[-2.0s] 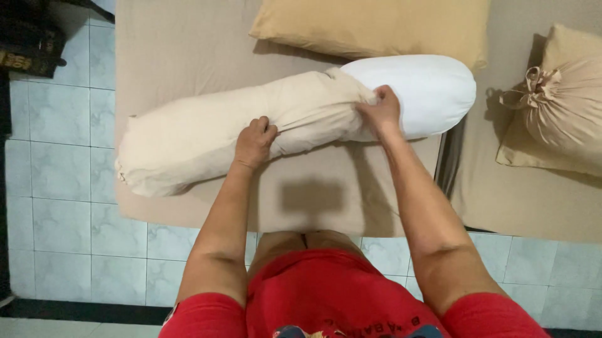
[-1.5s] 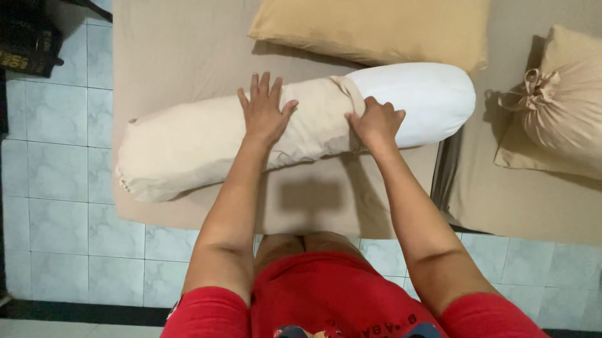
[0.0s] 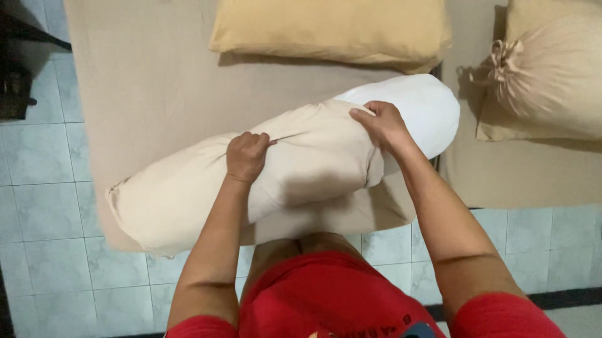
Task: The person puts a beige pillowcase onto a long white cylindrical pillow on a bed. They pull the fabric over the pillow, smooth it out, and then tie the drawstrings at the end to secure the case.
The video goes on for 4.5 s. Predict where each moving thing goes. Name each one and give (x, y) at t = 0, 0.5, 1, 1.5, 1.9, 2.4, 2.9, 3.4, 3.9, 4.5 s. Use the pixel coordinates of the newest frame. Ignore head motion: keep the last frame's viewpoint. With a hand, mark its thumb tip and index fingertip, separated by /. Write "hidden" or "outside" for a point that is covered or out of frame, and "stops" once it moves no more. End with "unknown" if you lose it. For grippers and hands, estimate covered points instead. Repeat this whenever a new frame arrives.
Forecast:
long white cylindrical pillow: (419, 111) (353, 113) (340, 125) (286, 193) (265, 217) (252, 229) (259, 237) (257, 242) (274, 234) (297, 229)
beige drawstring pillowcase: (249, 177) (170, 100) (174, 101) (140, 80) (132, 90) (121, 100) (140, 105) (159, 108) (157, 106) (181, 100)
left hand: (275, 140)/(261, 146) (271, 138)/(257, 121) (279, 128)/(281, 124) (241, 91)/(240, 81) (223, 100)/(222, 97) (196, 132)/(194, 125) (227, 149)/(226, 143) (168, 188)/(149, 175) (207, 153)/(211, 167) (233, 179)/(207, 163)
right hand: (352, 114)/(357, 121) (286, 168)/(284, 148) (362, 119)/(392, 73) (333, 171)/(339, 181) (266, 132)/(266, 117) (224, 150)/(226, 132) (261, 132)/(263, 130) (271, 141)/(261, 140) (296, 143)/(283, 128) (272, 154)/(273, 150)

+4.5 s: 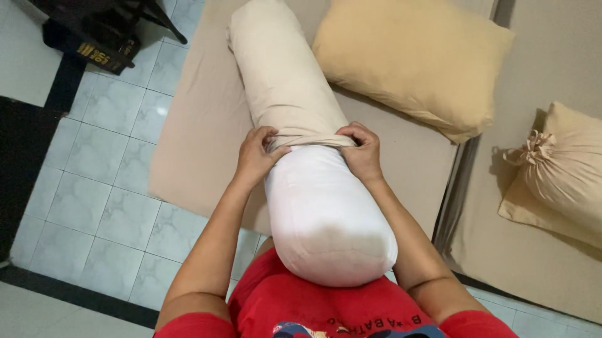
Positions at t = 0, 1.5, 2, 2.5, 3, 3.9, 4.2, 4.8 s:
long white cylindrical pillow: (327, 211) (341, 206) (322, 196) (356, 209) (350, 199) (362, 207) (356, 213) (366, 213)
beige drawstring pillowcase: (284, 77) (282, 70) (283, 52) (302, 74) (295, 68) (295, 68) (299, 79) (312, 95)
left hand: (291, 152)/(276, 133) (303, 140)/(293, 131) (299, 103)/(285, 93) (360, 106)/(358, 107) (296, 127)/(299, 122) (332, 111)/(343, 96) (299, 138)/(299, 117) (299, 174)/(302, 158)
right hand: (331, 142)/(335, 137) (339, 136)/(348, 123) (346, 109)/(350, 107) (367, 128)/(376, 118) (367, 121)/(375, 107) (368, 118)/(366, 120) (357, 150)/(364, 139) (402, 151)/(401, 151)

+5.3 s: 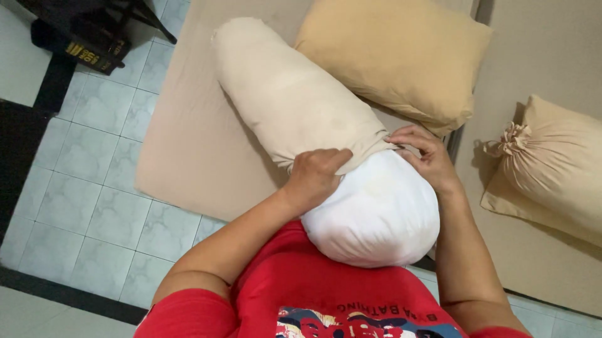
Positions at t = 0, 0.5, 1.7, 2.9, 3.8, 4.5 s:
long white cylindrical pillow: (374, 210) (358, 207) (340, 184) (343, 197) (350, 199) (333, 187)
beige drawstring pillowcase: (293, 99) (291, 90) (281, 59) (286, 71) (297, 79) (296, 64)
left hand: (339, 167)/(351, 157) (306, 134)/(314, 122) (354, 105)/(349, 109) (306, 130)/(298, 106) (290, 145)/(292, 114) (337, 111)/(346, 100)
right hand: (396, 150)/(390, 140) (359, 160)/(369, 152) (361, 119)/(360, 111) (341, 132)/(344, 128) (359, 155)/(357, 143) (370, 152)/(362, 129)

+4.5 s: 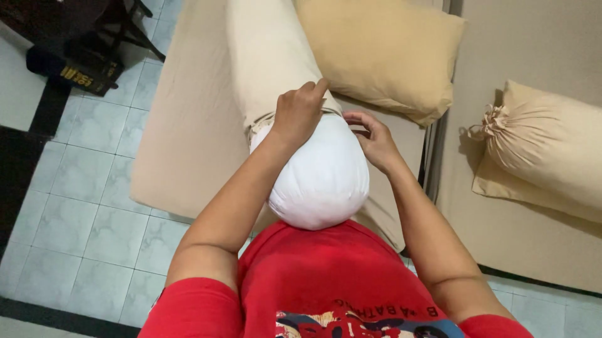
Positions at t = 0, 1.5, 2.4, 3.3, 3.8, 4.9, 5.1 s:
long white cylindrical pillow: (320, 174) (318, 191) (325, 190) (319, 176) (303, 173) (275, 211) (278, 203)
beige drawstring pillowcase: (275, 58) (268, 86) (271, 77) (263, 75) (261, 87) (241, 101) (244, 101)
left hand: (317, 100)/(324, 88) (284, 167)/(268, 152) (310, 118)/(313, 125) (276, 141)/(276, 142) (267, 189)/(269, 188) (261, 169)/(262, 158) (269, 163)/(267, 158)
right hand: (353, 138)/(343, 116) (323, 141)/(322, 145) (304, 163)/(317, 128) (339, 144)/(339, 115) (323, 151)/(320, 127) (272, 172)/(274, 162) (297, 140)/(298, 137)

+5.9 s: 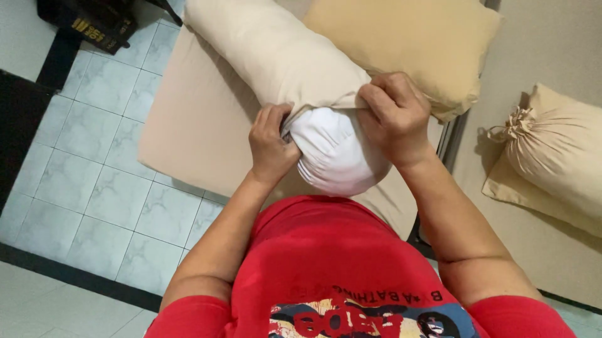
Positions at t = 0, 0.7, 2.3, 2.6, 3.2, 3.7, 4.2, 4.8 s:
long white cylindrical pillow: (334, 150) (357, 70) (472, 57) (489, 83) (452, 94) (365, 153) (354, 166) (345, 178)
beige drawstring pillowcase: (273, 52) (229, 14) (339, 19) (378, 30) (370, 29) (316, 49) (282, 72) (294, 84)
right hand: (370, 95)/(359, 96) (418, 23)/(425, 19) (416, 117)/(428, 113) (430, 131)/(433, 125) (382, 79)/(383, 80) (360, 131)/(368, 120) (364, 153)/(372, 132) (358, 155)/(354, 151)

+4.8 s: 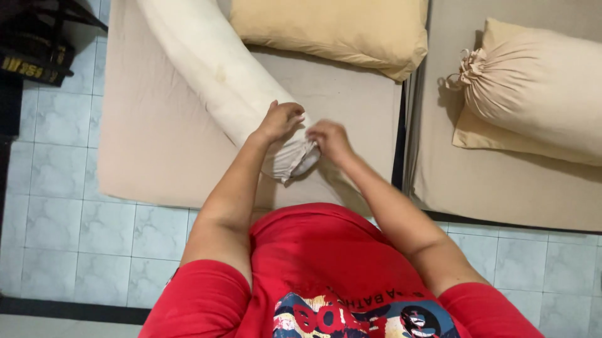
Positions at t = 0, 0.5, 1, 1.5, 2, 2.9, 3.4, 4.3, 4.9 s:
long white cylindrical pillow: (305, 163) (320, 137) (321, 149) (315, 152) (309, 122) (284, 118) (262, 98) hidden hidden
beige drawstring pillowcase: (226, 80) (237, 75) (231, 77) (229, 75) (212, 61) (176, 64) (167, 51) (151, 53) (174, 56)
left hand: (303, 118)/(303, 111) (318, 110)/(321, 108) (328, 132)/(328, 128) (316, 124)/(319, 133) (305, 95)/(306, 85) (278, 107)/(288, 72) (240, 66)/(256, 73) (241, 79)/(250, 89) (272, 53)/(276, 65)
right hand: (312, 137)/(306, 135) (322, 86)/(321, 77) (329, 91)/(329, 78) (313, 124)/(314, 122) (305, 69)/(303, 84) (282, 54)/(278, 71) (260, 104)/(286, 39) (257, 83)/(259, 83) (278, 102)/(272, 103)

